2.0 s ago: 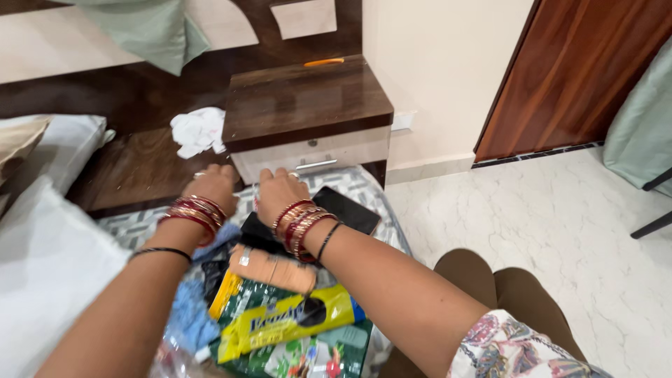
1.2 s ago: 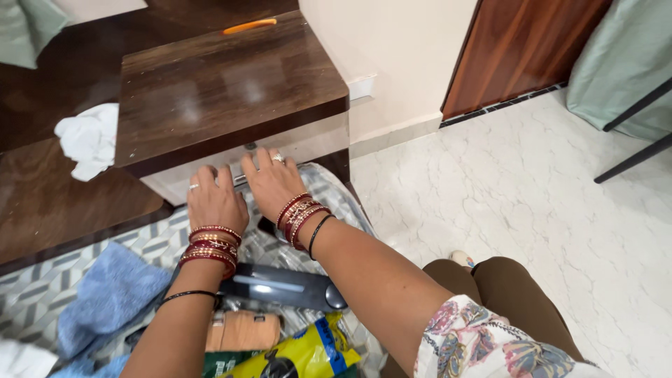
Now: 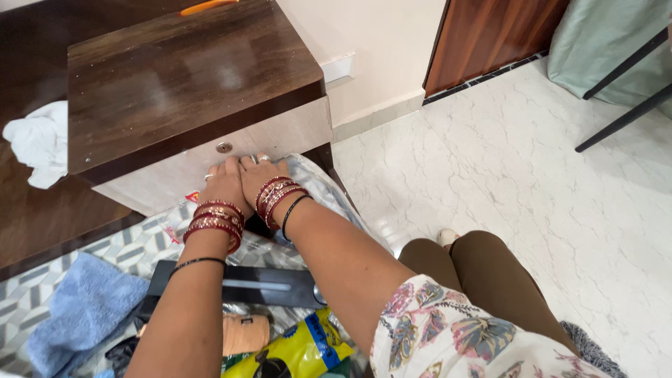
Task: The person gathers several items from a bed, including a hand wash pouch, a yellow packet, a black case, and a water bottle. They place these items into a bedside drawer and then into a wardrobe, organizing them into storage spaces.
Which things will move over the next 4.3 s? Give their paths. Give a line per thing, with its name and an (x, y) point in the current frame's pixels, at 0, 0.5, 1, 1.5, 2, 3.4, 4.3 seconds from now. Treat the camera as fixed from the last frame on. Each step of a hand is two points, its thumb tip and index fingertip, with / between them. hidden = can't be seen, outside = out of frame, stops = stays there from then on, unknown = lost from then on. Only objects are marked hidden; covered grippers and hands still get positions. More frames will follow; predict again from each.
wooden drawer with metal handle: (226, 161) (224, 163) (224, 163) (224, 163) (228, 162) (252, 225) (257, 258)
long black case: (242, 286) (242, 286) (242, 286) (245, 331) (260, 317) stops
black smartphone: (257, 226) (257, 226) (260, 226) (287, 304) (296, 291) stops
clear plastic wrapper with red label: (186, 212) (186, 212) (194, 232) (204, 285) (205, 258) stops
left hand: (249, 195)/(235, 163) (248, 206)/(234, 161) (262, 236)/(227, 217) (271, 288)/(244, 286) (215, 184)/(195, 170) (267, 229)/(260, 215) (272, 306)/(261, 280)
right hand: (243, 180)/(240, 168) (253, 210)/(238, 172) (273, 250)/(264, 202) (296, 293)/(253, 265) (239, 179)/(231, 166) (272, 237)/(267, 221) (296, 293)/(290, 282)

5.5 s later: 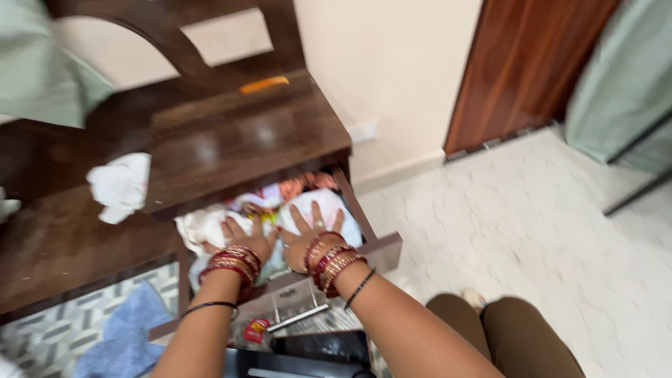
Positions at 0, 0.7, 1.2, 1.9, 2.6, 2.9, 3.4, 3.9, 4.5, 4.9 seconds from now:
peach bandage roll with clips: outside outside outside outside outside outside outside outside (182, 226) (249, 197)
left hand: (279, 227)/(257, 210) (216, 255)/(194, 203) (245, 282)/(218, 222) (265, 276)/(243, 206) (229, 240)/(208, 206) (196, 282)/(177, 247) outside outside (146, 255)/(131, 224) (232, 214)/(211, 195)
right hand: (287, 251)/(283, 232) (314, 203)/(285, 213) (279, 220)/(270, 199) (253, 202)/(268, 194) (257, 228)/(270, 217) (263, 257)/(265, 229) outside/(194, 352) outside (229, 230)/(237, 204) (285, 183)/(295, 176)

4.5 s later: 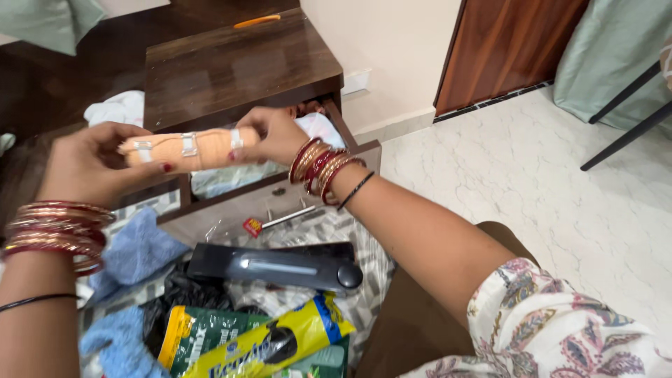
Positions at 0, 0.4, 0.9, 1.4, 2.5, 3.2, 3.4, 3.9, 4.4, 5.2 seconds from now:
wooden drawer with metal handle: (281, 203) (281, 203) (281, 203) (281, 203) (267, 172) (260, 154) (259, 151) (259, 144) (260, 143) (256, 132)
peach bandage roll with clips: (191, 150) (246, 142) (245, 136) (247, 135) hidden hidden hidden hidden hidden hidden
left hand: (163, 171)/(147, 146) (231, 154)/(211, 137) (231, 146)/(209, 151) (231, 139)/(210, 151) (252, 134)/(216, 110) (241, 119)/(222, 102) (239, 121)/(226, 112) (247, 147)/(223, 102) (240, 143)/(224, 105) (238, 111)/(233, 103)
right hand: (233, 155)/(238, 136) (280, 126)/(289, 120) (269, 120)/(289, 115) (275, 116)/(294, 128) (252, 131)/(255, 91) (246, 110)/(254, 87) (247, 111)/(254, 102) (253, 132)/(255, 93) (265, 114)/(253, 97) (257, 101)/(256, 97)

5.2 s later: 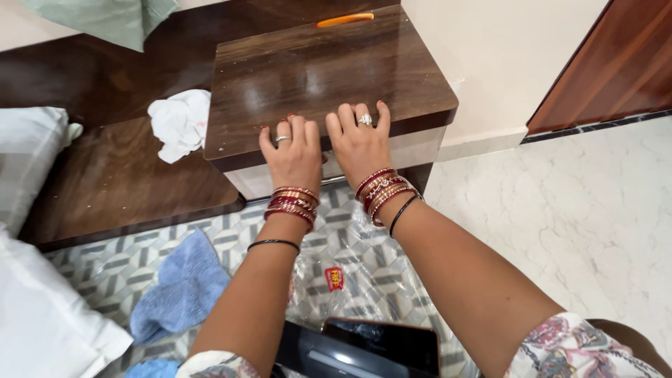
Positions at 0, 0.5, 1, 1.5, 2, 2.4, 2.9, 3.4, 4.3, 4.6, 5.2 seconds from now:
wooden drawer with metal handle: (328, 164) (250, 113) stops
long black case: (341, 360) (341, 360) (341, 360) (341, 360) (341, 360) (341, 360) (341, 360) (341, 360) (341, 360) (256, 285) (264, 283)
yellow Ecozip packet: outside outside outside outside outside outside outside outside outside outside (259, 376)
left hand: (311, 138)/(307, 128) (322, 193)/(314, 119) (316, 184)/(307, 159) (354, 99)/(339, 97) outside/(352, 22) outside unknown
right hand: (337, 131)/(337, 125) (354, 174)/(338, 118) (360, 220)/(333, 168) (381, 136)/(363, 106) outside outside outside (383, 184)/(202, 232) (231, 277)/(194, 247) (228, 299)/(195, 255) (256, 299)/(210, 241)

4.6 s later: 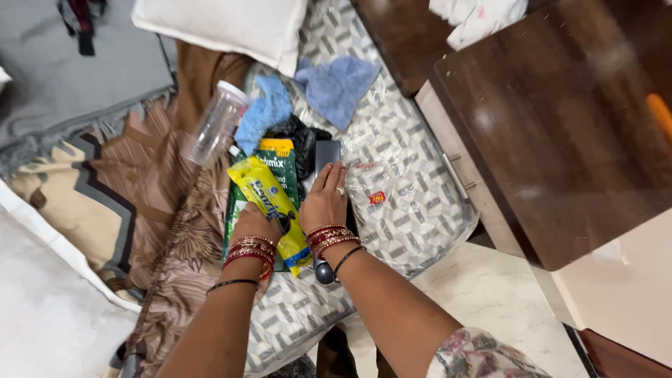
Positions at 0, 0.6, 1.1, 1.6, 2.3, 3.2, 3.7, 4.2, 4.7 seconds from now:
long black case: (328, 210) (329, 213) (266, 176) (211, 198) (197, 235) (167, 244) (68, 256) (165, 377) outside
yellow Ecozip packet: (270, 208) (275, 217) (236, 197) (221, 134) (242, 220) (220, 222) (116, 219) (197, 322) hidden
green Medimix hand wash pouch: (262, 215) (262, 215) (262, 215) (262, 215) (280, 199) (269, 205) (20, 12) outside outside
left hand: (275, 221)/(253, 212) (293, 211)/(274, 218) (237, 188)/(241, 182) (134, 194)/(157, 164) (189, 226)/(191, 212) (160, 230)/(171, 222) outside outside outside
right hand: (312, 196)/(333, 162) (317, 217)/(347, 166) (248, 199)/(276, 127) (177, 214)/(213, 138) (286, 193)/(315, 184) (282, 198)/(287, 191) outside outside unknown

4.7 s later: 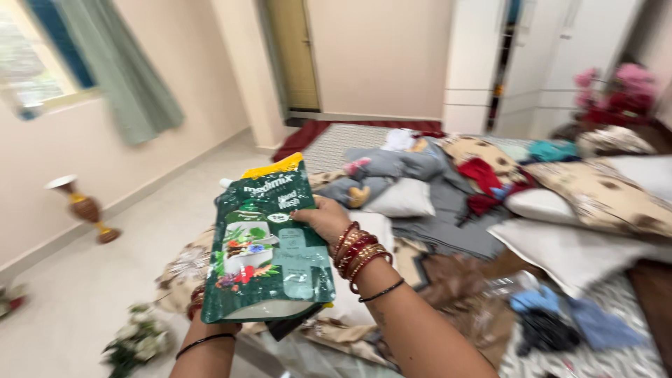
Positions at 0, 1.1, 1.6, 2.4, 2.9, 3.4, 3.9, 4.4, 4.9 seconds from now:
long black case: (292, 323) (109, 284) (68, 233) (20, 181) (51, 154) (106, 137) (133, 130) (146, 132) (165, 117)
yellow Ecozip packet: hidden (131, 271) (81, 228) (34, 177) (59, 154) (109, 140) (135, 135) (147, 138) (165, 123)
green Medimix hand wash pouch: (269, 244) (44, 233) (16, 189) outside (14, 118) (67, 94) (80, 83) (103, 88) (125, 77)
left hand: (246, 231)/(263, 224) (10, 246)/(21, 234) outside outside (3, 119)/(11, 119) (83, 103)/(90, 106) (109, 108)/(115, 110) (133, 109)/(136, 111) (156, 101)/(160, 100)
right hand: (293, 215)/(289, 211) (65, 208)/(72, 211) (43, 173)/(53, 175) outside/(9, 137) (33, 112)/(42, 118) (79, 89)/(87, 92) (90, 79)/(99, 82) (111, 84)/(119, 86) (129, 73)/(136, 76)

